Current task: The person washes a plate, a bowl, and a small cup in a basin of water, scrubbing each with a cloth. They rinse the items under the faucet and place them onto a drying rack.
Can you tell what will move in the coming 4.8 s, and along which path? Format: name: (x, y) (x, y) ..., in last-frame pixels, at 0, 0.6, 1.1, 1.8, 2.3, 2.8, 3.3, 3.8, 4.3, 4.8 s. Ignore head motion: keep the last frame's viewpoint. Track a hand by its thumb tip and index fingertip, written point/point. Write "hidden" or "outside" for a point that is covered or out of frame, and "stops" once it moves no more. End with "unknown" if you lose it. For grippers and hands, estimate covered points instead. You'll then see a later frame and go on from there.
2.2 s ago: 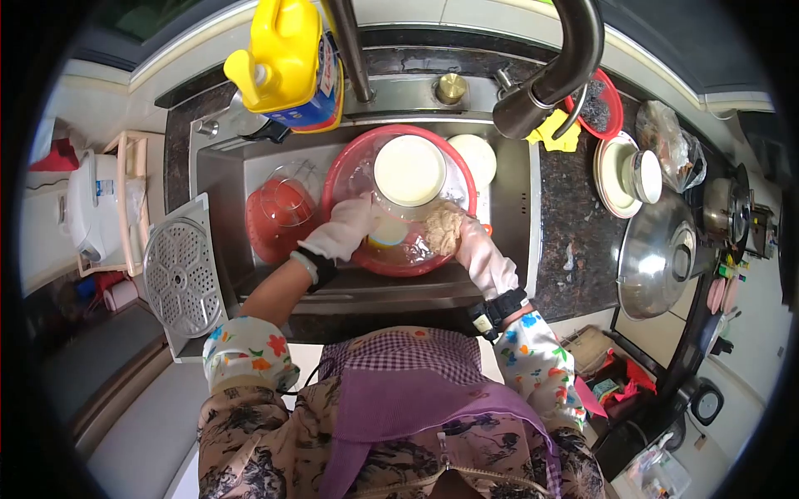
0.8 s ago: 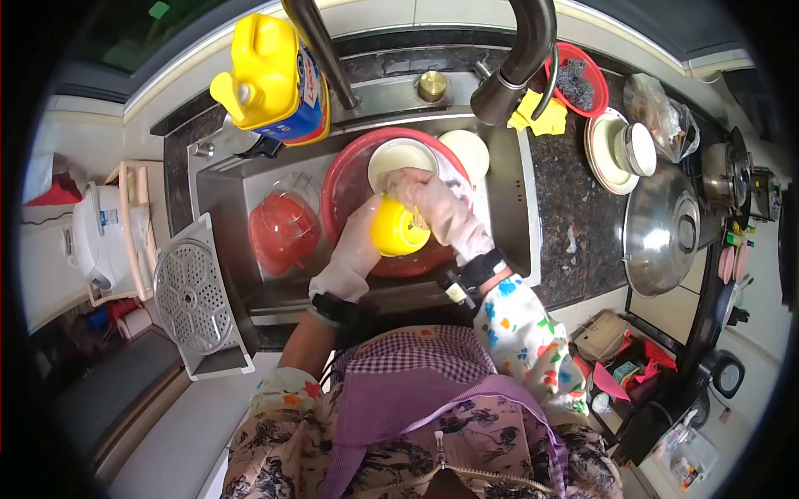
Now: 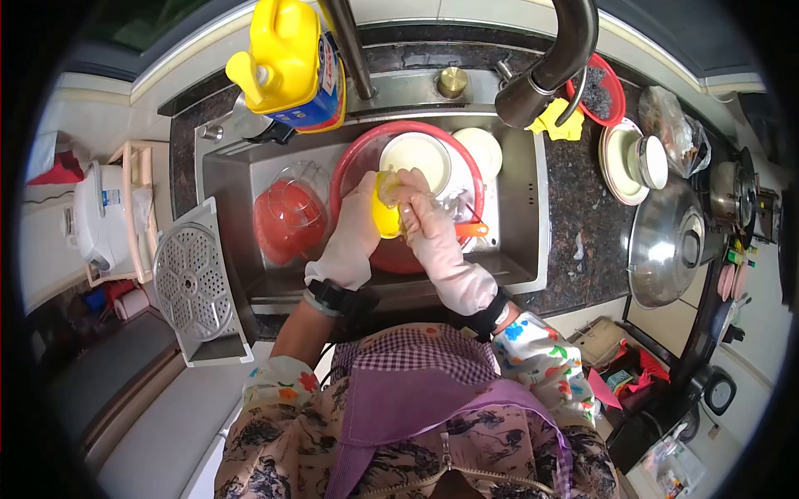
small yellow bowl with blue rim: (387, 210) (379, 213) (374, 215) (315, 272) (315, 272) (315, 272) (381, 247) (397, 248) (399, 238) (399, 227)
beige dishcloth: (392, 187) (366, 193) (400, 175) (306, 132) (336, 147) (387, 226) (399, 242) (424, 211) (412, 214) (412, 210)
left hand: (393, 198)/(391, 182) (395, 215)/(388, 193) (389, 220)/(381, 223) (276, 53)/(285, 37) (224, 102)/(219, 91) (364, 198)/(384, 195) (396, 233)/(399, 217) (410, 229)/(414, 234) (396, 230)/(396, 209) (396, 220)/(389, 196)
right hand: (401, 209)/(394, 193) (386, 212)/(370, 187) (436, 140)/(395, 150) (321, 74)/(284, 96) (360, 100)/(325, 115) (378, 236)/(375, 217) (396, 244)/(388, 232) (426, 197)/(423, 205) (407, 211)/(414, 208) (421, 201)/(435, 195)

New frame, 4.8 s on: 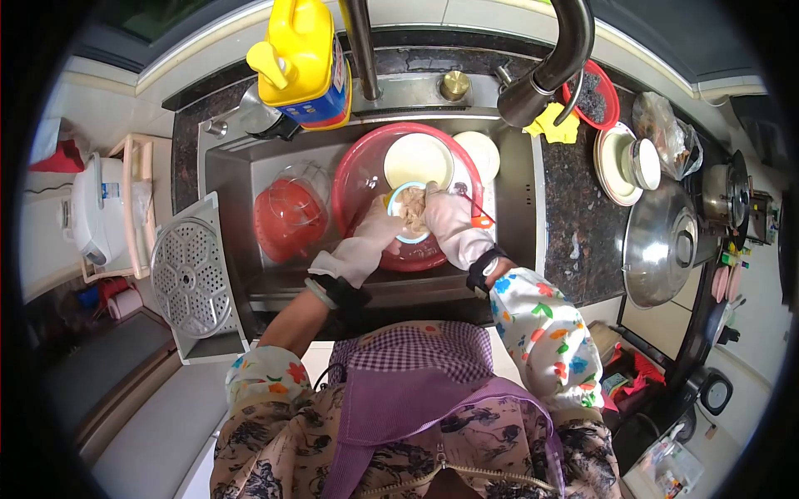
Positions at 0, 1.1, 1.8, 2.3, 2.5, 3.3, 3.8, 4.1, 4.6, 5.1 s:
small yellow bowl with blue rim: (411, 212) (410, 214) (394, 211) (390, 222) (390, 225) (407, 232) (566, 189) (662, 170) (653, 166) (646, 165)
beige dishcloth: (412, 210) (398, 216) (439, 198) (401, 193) (417, 196) (459, 216) (473, 232) (478, 228) (487, 222) (494, 216)
left hand: (397, 218)/(390, 195) (387, 194)/(402, 208) (373, 194)/(371, 186) (362, 191)/(384, 197) (369, 191)/(384, 203) (396, 215)/(404, 216) (548, 207)/(548, 196) (649, 195)/(650, 191) (644, 185)/(645, 185) (416, 195)/(414, 184)
right hand: (421, 201)/(434, 196) (387, 247)/(381, 240) (447, 170)/(438, 179) (394, 196)/(402, 195) (413, 190)/(420, 193) (450, 207)/(450, 212) (462, 218)/(458, 201) (482, 212)/(474, 196) (497, 230)/(490, 226) (493, 207)/(486, 203)

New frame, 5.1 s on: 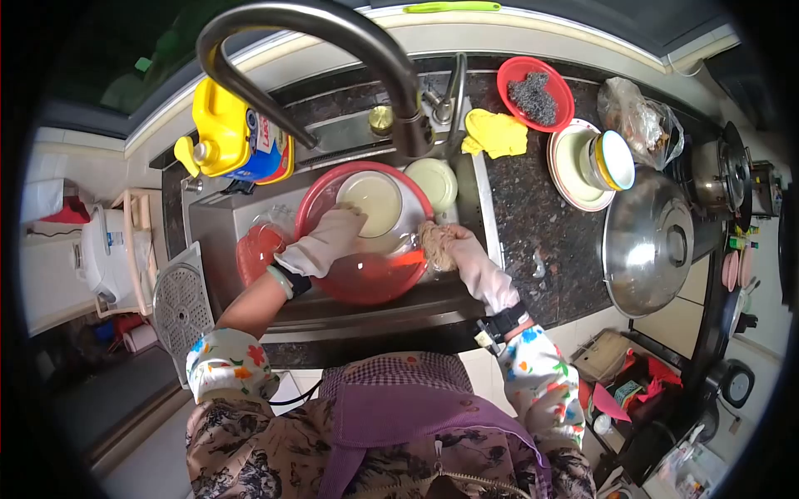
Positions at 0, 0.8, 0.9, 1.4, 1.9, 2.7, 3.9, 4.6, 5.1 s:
beige dishcloth: (437, 245) (401, 233) (400, 233) (405, 228) (362, 216) (330, 217) (326, 222) (311, 238) (366, 219)
white ceramic bowl with dark rim: (370, 203) (372, 221) (376, 217) (371, 219) (359, 242) (347, 240) (339, 250) (344, 224) (334, 234)
left hand: (362, 232)/(360, 221) (372, 253)/(375, 250) (371, 249)/(375, 246) (390, 228)/(384, 221) (371, 243)/(377, 237) (319, 213)/(340, 210) (321, 224)/(339, 237) (304, 218)/(323, 210) (304, 221)/(317, 206)
right hand: (434, 235)/(427, 232) (401, 222)/(397, 220) (402, 223)/(398, 222) (410, 213)/(406, 215) (360, 216)/(358, 209) (323, 214)/(321, 203) (318, 220)/(317, 204) (330, 269)/(311, 250) (370, 214)/(366, 196)

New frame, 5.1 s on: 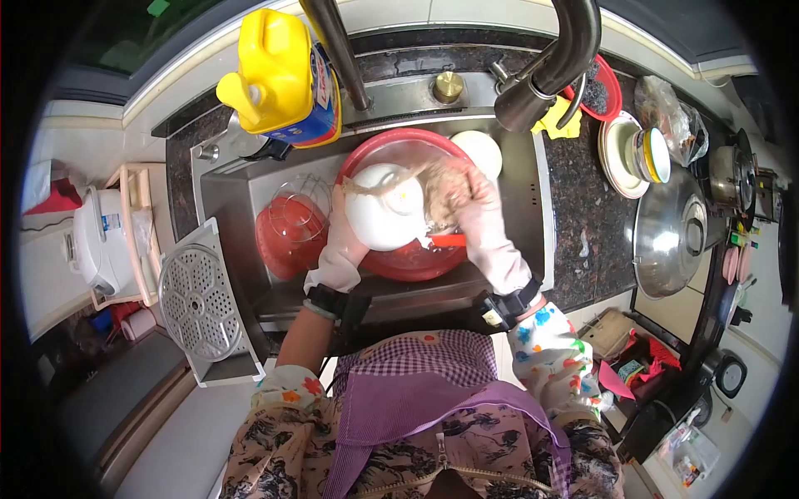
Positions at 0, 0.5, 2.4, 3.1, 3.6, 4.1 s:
beige dishcloth: (442, 191) (377, 204) (421, 224) (425, 225) (414, 208) (386, 214)
white ceramic bowl with dark rim: (385, 206) (384, 223) (392, 191) (399, 196) (408, 196) (407, 194)
left hand: (360, 191)/(369, 175) (369, 197)/(381, 206) (348, 181)/(377, 171) (360, 181)/(383, 197) (385, 194)/(382, 178) (380, 199)/(373, 178)
right hand: (448, 186)/(444, 166) (380, 218)/(369, 200) (442, 183)/(423, 179) (399, 211)/(405, 204) (402, 210)/(402, 207) (381, 221)/(372, 211)

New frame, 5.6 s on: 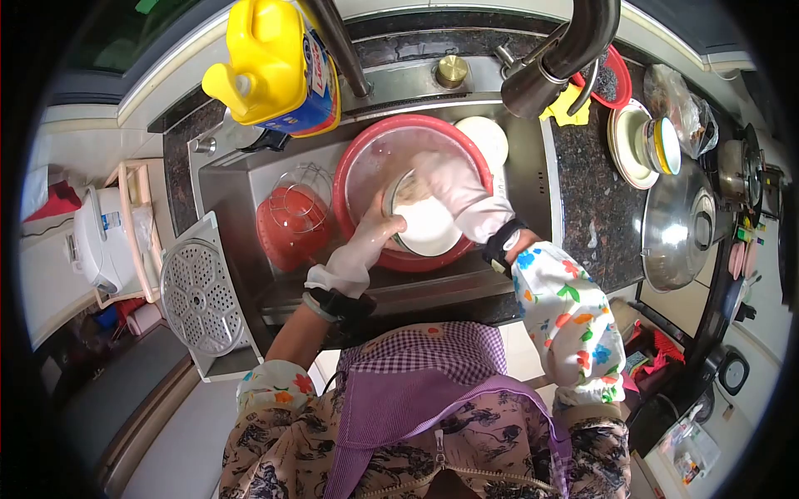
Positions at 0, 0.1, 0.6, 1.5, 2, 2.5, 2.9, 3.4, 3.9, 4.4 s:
beige dishcloth: (406, 178) (419, 185) (409, 194) (413, 200) (415, 215) (425, 213) (438, 177) (432, 205) (443, 182) (441, 196)
white ceramic bowl with dark rim: (423, 213) (420, 207) (420, 199) (415, 216) (402, 195) (395, 182) (401, 185) (395, 186) (406, 189) (406, 197)
left hand: (405, 220)/(398, 186) (399, 216)/(393, 187) (389, 202)/(391, 182) (388, 200)/(387, 182) (378, 184)/(368, 164) (387, 205)/(357, 167) (400, 215)/(367, 168) (392, 216)/(360, 173) (402, 221)/(373, 171) (400, 224)/(371, 180)
right hand: (420, 186)/(419, 182) (441, 176)/(434, 163) (409, 197)/(414, 189) (408, 217)/(399, 205) (413, 233)/(404, 226) (417, 197)/(421, 194) (425, 172)/(432, 169) (432, 204)/(430, 190) (431, 189)/(426, 178) (428, 194)/(424, 188)

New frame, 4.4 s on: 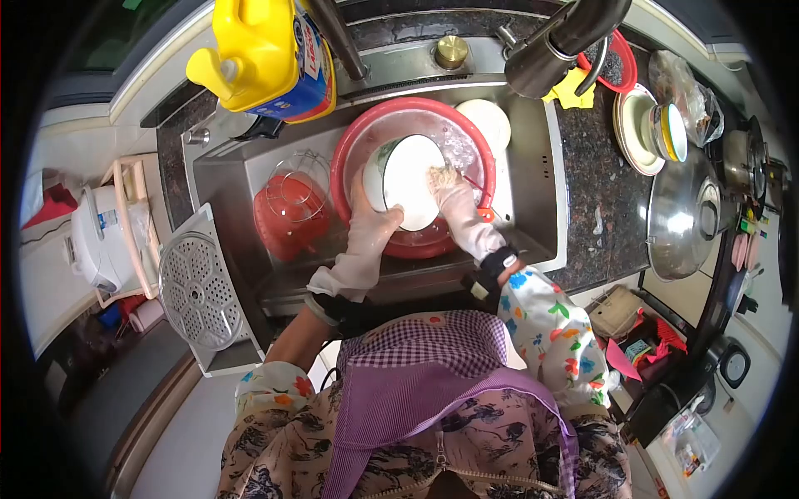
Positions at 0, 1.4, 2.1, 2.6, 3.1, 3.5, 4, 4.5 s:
beige dishcloth: (442, 181) (439, 185) (394, 176) (409, 182) (400, 215) (401, 220) (454, 218) (456, 218)
white ceramic bowl with dark rim: (406, 182) (405, 191) (423, 223) (408, 194) (419, 205) (403, 189) (427, 169) (431, 152)
left hand: (400, 210)/(369, 165) (396, 214)/(371, 167) (410, 233)/(404, 200) (395, 207)/(391, 184) (386, 192)/(400, 180) (396, 181)/(371, 161) (407, 168)/(389, 146) (404, 169)/(399, 166)
right hand: (428, 179)/(424, 173) (429, 190)/(419, 183) (407, 185)/(400, 178) (422, 197)/(422, 165) (394, 219)/(389, 219) (399, 227)/(393, 215) (450, 225)/(445, 205) (455, 225)/(452, 206)

